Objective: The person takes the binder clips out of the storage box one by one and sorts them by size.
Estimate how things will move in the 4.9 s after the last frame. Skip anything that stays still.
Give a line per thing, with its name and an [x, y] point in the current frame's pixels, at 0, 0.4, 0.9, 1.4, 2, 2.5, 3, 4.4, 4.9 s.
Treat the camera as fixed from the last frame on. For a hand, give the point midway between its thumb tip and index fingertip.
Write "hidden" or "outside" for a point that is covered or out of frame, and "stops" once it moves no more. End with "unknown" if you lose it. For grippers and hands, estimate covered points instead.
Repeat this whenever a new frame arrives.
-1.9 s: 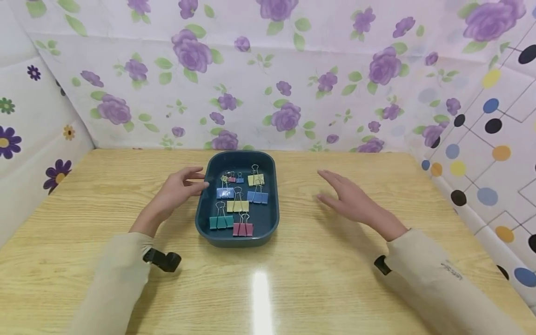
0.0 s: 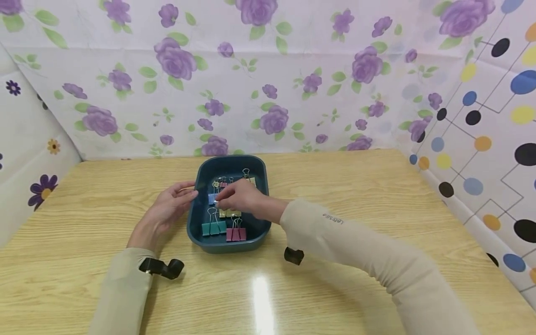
large teal binder clip: [214, 228] [214, 228] [212, 228] [209, 220] [227, 198] [244, 191] [268, 182] [293, 190] [293, 190]
right hand: [215, 202] [209, 208] [207, 207] [205, 199] [222, 177] [237, 170] [263, 162] [290, 172] [290, 172]

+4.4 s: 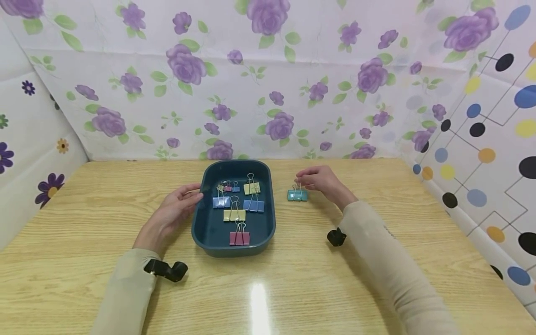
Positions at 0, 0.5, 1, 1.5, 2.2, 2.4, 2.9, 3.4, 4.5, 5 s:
large yellow binder clip: [234, 215] [234, 215] [234, 215] [234, 215] [234, 215] [234, 215] [234, 215] [234, 215] [234, 212] [240, 205]
right hand: [294, 177] [294, 177] [295, 168] [282, 166] [259, 173] [254, 179] [234, 187] [229, 195] [228, 194] [232, 186]

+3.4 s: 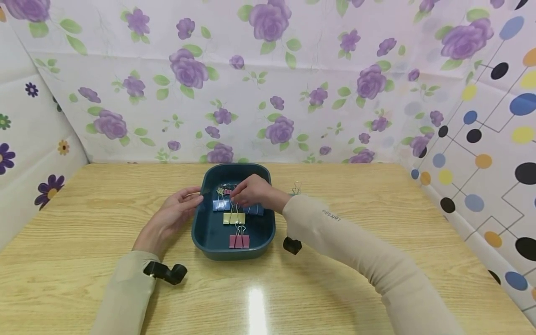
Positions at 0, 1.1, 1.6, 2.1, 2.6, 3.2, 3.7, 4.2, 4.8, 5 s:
large yellow binder clip: [234, 219] [234, 215] [240, 208] [253, 193] [270, 181] [291, 176] [306, 178] [319, 193] [324, 200] [325, 201]
right hand: [230, 198] [229, 196] [233, 189] [247, 174] [264, 163] [286, 159] [300, 162] [313, 175] [317, 183] [317, 184]

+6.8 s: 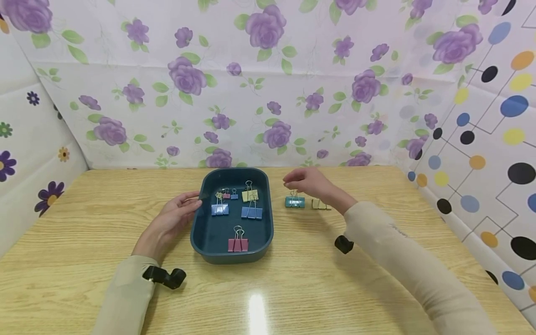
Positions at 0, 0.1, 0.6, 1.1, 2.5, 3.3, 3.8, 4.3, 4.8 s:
large blue binder clip: [252, 213] [252, 213] [252, 213] [252, 213] [243, 214] [257, 194] [280, 184] [310, 187] [336, 189]
right hand: [281, 183] [276, 184] [258, 184] [248, 188] [236, 198] [254, 175] [273, 166] [304, 170] [328, 173]

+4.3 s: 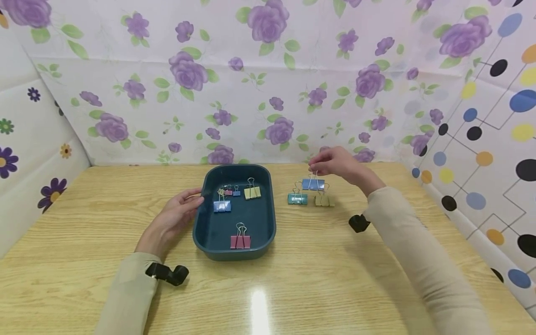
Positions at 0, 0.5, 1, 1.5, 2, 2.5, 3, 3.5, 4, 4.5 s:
large blue binder clip: [313, 184] [340, 187] [350, 195] [351, 201] stops
right hand: [307, 167] [331, 170] [341, 178] [341, 185] [342, 181] [339, 167] [314, 169] [280, 185] [254, 206] [239, 215]

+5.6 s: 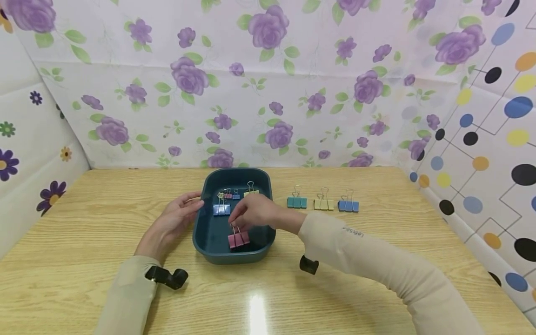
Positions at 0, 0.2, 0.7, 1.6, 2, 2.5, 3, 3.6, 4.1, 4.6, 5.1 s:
large pink binder clip: [239, 239] [239, 228] [256, 207] [278, 199] [287, 203] [299, 221] [299, 226] stops
right hand: [230, 222] [232, 212] [247, 190] [273, 183] [283, 186] [294, 203] [293, 208] [293, 206] [289, 190] [275, 166] [243, 159]

